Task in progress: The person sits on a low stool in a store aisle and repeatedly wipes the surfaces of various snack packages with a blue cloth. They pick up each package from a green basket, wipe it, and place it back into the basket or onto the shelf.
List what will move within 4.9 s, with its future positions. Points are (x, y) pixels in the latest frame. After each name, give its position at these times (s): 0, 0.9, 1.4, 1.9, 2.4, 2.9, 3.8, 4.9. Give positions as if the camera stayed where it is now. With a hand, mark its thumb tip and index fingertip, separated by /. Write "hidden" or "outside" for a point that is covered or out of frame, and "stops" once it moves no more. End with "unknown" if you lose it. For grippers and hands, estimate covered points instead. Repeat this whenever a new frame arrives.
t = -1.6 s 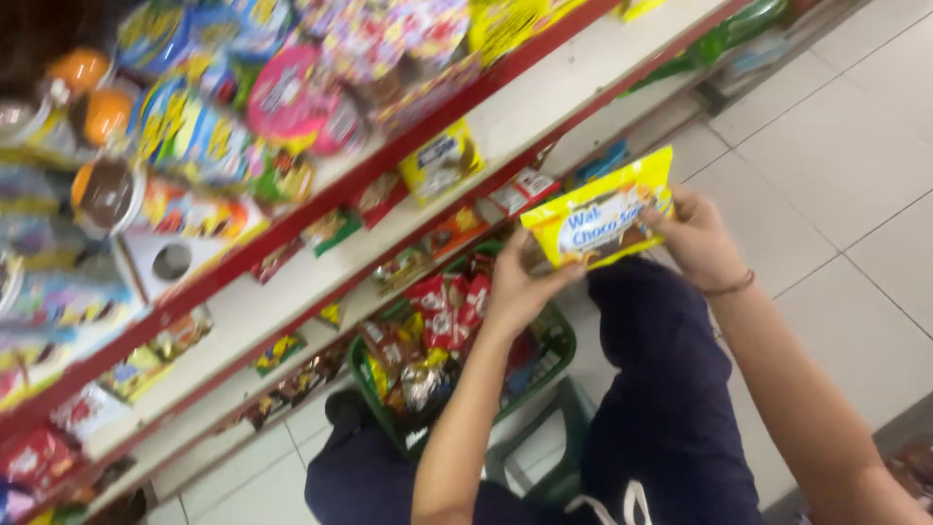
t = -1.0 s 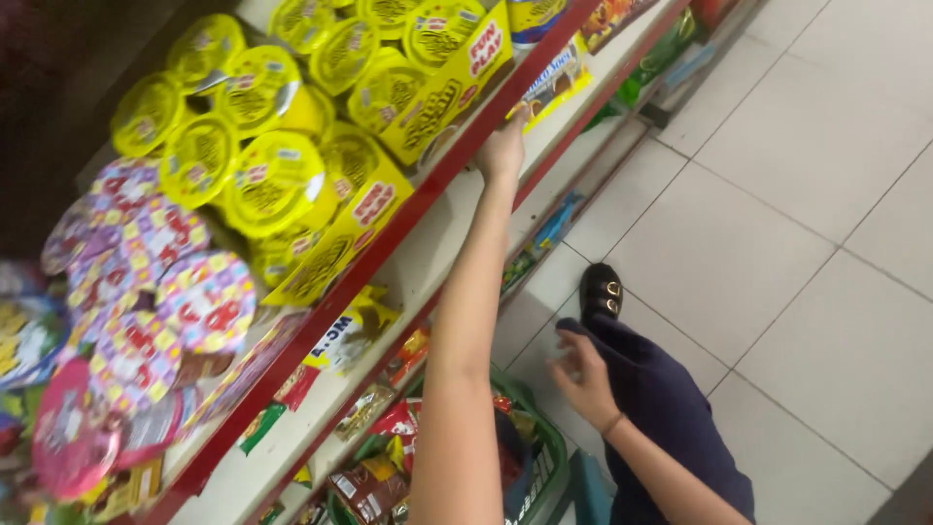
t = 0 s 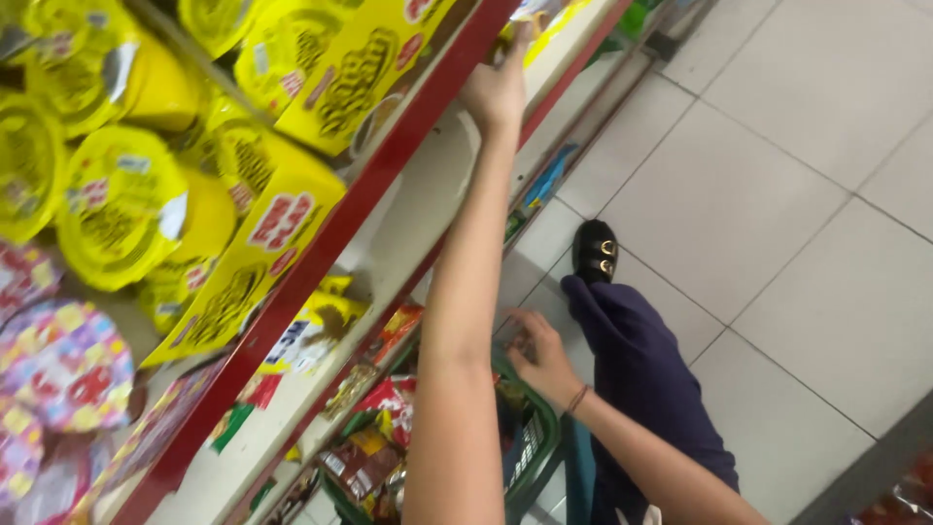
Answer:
yellow and brown Gery Snack Bantal pack: (360, 464) (360, 464) (364, 473) (400, 473) (481, 418) (472, 423) (440, 424) hidden
yellow Garuda Kacang Atom pack: (373, 459) (373, 459) (373, 459) (373, 459) (406, 416) (381, 430) (357, 478) outside
left hand: (527, 36)/(495, 41) (433, 478)/(412, 470) (403, 472)/(363, 476) (426, 504)/(391, 483) (422, 412)/(404, 397) (393, 433)/(387, 424) (366, 477)/(362, 476) outside
right hand: (511, 349)/(502, 316) (488, 365)/(472, 353) (516, 451)/(497, 437) (417, 475)/(416, 443) (506, 423)/(498, 404) (489, 432)/(484, 409) (463, 443)/(467, 419) outside

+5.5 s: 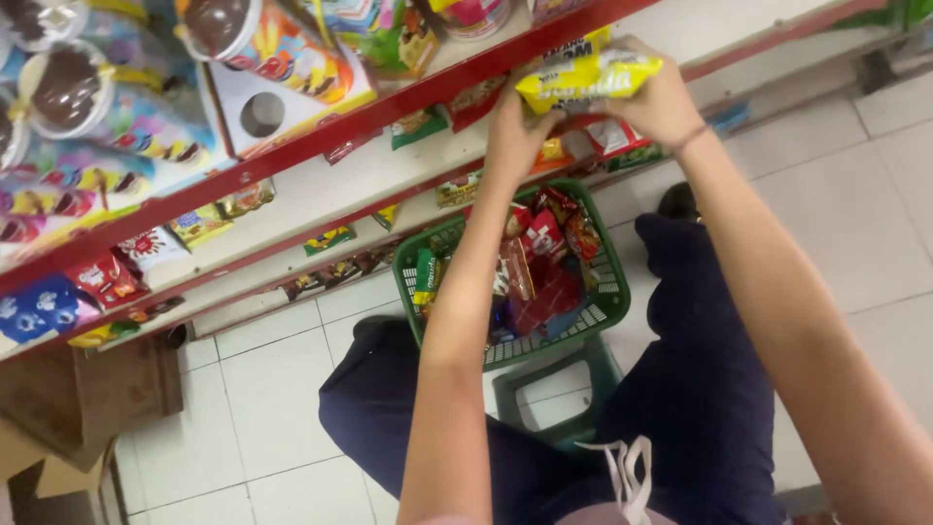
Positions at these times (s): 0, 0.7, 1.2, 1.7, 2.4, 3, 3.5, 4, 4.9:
yellow and brown Gery Snack Bantal pack: (515, 271) (515, 271) (515, 271) (515, 271) (497, 269) (581, 325) (658, 281) (624, 297) (632, 290)
yellow Garuda Kacang Atom pack: (586, 80) (560, 77) hidden hidden hidden hidden hidden hidden hidden
blue cloth: hidden hidden hidden hidden hidden hidden hidden (559, 310) (544, 292)
red checked cloth: (545, 296) (545, 296) (545, 296) (545, 296) (545, 296) (545, 296) (533, 300) (531, 299) (467, 271)
left hand: (564, 116)/(542, 73) (552, 105)/(520, 75) unknown
right hand: (591, 111)/(600, 63) (577, 90)/(575, 66) unknown

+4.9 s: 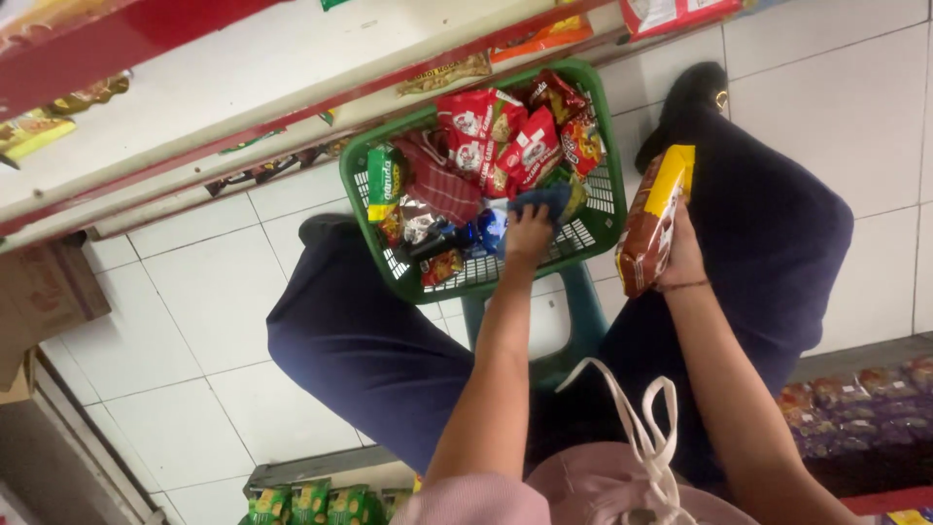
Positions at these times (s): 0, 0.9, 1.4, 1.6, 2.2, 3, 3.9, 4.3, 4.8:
yellow and brown Gery Snack Bantal pack: (656, 219) (661, 414) outside outside (776, 493) (792, 393) (675, 387) (720, 367) (754, 469)
blue cloth: (542, 201) (574, 349) (642, 465) (560, 472) (665, 415) (576, 338) (618, 403) (638, 390) (620, 407)
left hand: (544, 237)/(547, 222) (623, 386)/(533, 311) outside/(677, 524) (587, 523)/(591, 499) (709, 502)/(748, 491) (588, 370)/(580, 322) (659, 449)/(668, 442) (688, 475)/(716, 444) (605, 461)/(638, 443)
right hand: (681, 194)/(650, 191) (621, 356)/(654, 286) (767, 429)/(805, 387) (766, 403)/(843, 398) (735, 393)/(685, 339) (898, 331)/(822, 277) (637, 364)/(627, 344) (694, 340)/(642, 310) (827, 361)/(769, 387)

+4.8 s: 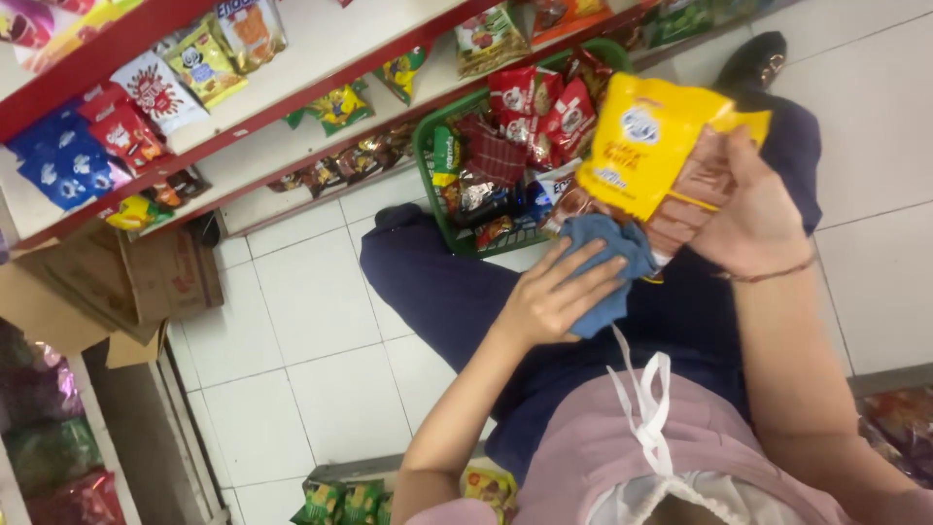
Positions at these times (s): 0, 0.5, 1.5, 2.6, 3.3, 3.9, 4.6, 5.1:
yellow and brown Gery Snack Bantal pack: (659, 168) (679, 173) (711, 151) (651, 123) (695, 116) (639, 151) (635, 145) (687, 147)
blue cloth: (606, 268) (600, 173) (568, 160) stops
red checked cloth: (493, 153) (493, 153) (480, 145) (568, 155) (550, 211) (597, 241) (633, 240) (619, 184)
left hand: (591, 309)/(614, 272) (628, 207)/(607, 140) (529, 134)/(477, 138) (586, 201)/(563, 154) (584, 260)/(572, 221) (597, 288)/(578, 254) (629, 287)/(630, 244) (631, 251)/(621, 195)
right hand: (740, 127)/(688, 144) (650, 198)/(660, 133) (718, 151)/(726, 126) (629, 169)/(615, 141) (812, 106)/(733, 68) (736, 164)/(662, 116) (699, 160)/(667, 135) (680, 169)/(657, 134)

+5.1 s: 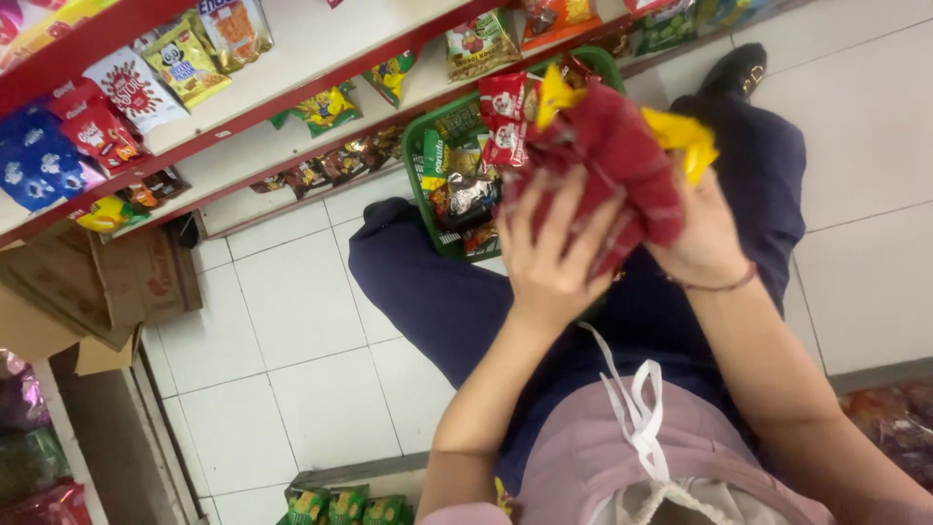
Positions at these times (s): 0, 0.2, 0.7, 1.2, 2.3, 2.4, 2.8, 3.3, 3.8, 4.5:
yellow and brown Gery Snack Bantal pack: (663, 143) (674, 136) (675, 139) (552, 121) (616, 115) (618, 116) (615, 110) (638, 100) (685, 76) (745, 145)
red checked cloth: (601, 175) (599, 220) (459, 181) (448, 176) stops
black barcode scanner: (488, 203) (488, 203) (488, 203) (488, 203) (488, 203) (488, 203) (495, 197) (505, 175) (567, 215) (533, 197)
left hand: (611, 240)/(603, 186) (603, 266)/(598, 227) (479, 183)/(466, 168) (574, 158)/(532, 120) (484, 239)/(478, 201) (487, 236)/(476, 203) (492, 231)/(482, 210) (507, 188)/(499, 190) (568, 284)/(569, 248) (537, 231)/(516, 201)
right hand: (657, 163)/(636, 130) (741, 113)/(695, 93) (742, 101)/(705, 87) (600, 150)/(597, 112) (637, 116)/(629, 116) (640, 113)/(633, 112) (639, 108)/(629, 105) (662, 95)/(655, 91) (702, 77)/(698, 66) (763, 147)/(761, 136)

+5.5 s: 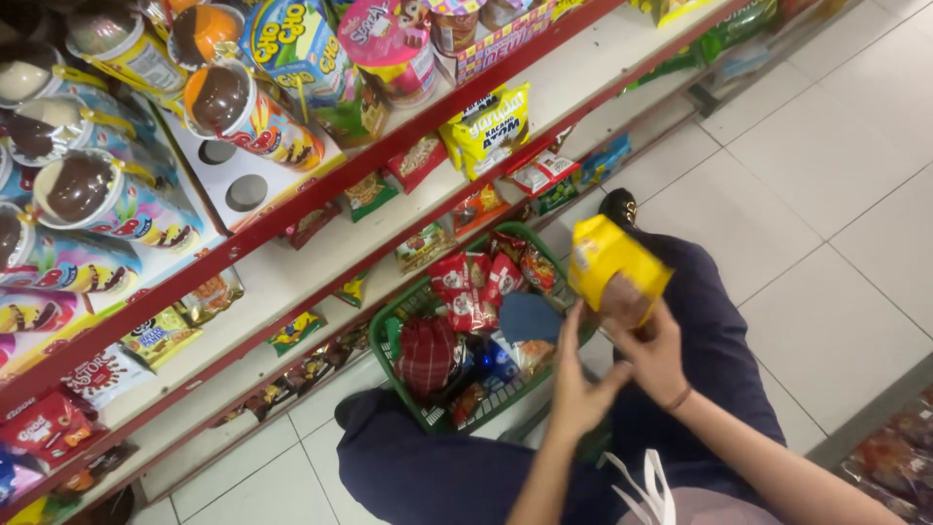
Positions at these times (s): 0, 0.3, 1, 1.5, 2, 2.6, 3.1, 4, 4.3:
yellow and brown Gery Snack Bantal pack: (615, 274) (573, 307) (640, 234) (554, 58) hidden hidden hidden hidden hidden
left hand: (622, 360)/(581, 305) (586, 340)/(544, 315) (535, 215)/(495, 198) (486, 197)/(428, 165) (485, 200)/(436, 167) (487, 203)/(439, 170) (653, 350)/(636, 362) (476, 320)/(488, 309) (531, 347)/(529, 339)
right hand: (611, 323)/(626, 287) (599, 359)/(608, 311) (651, 255)/(637, 236) (548, 55)/(549, 24) (502, 83)/(500, 70) (506, 101)/(500, 96) (582, 289)/(580, 274) (570, 336)/(562, 325) (575, 333)/(567, 321)

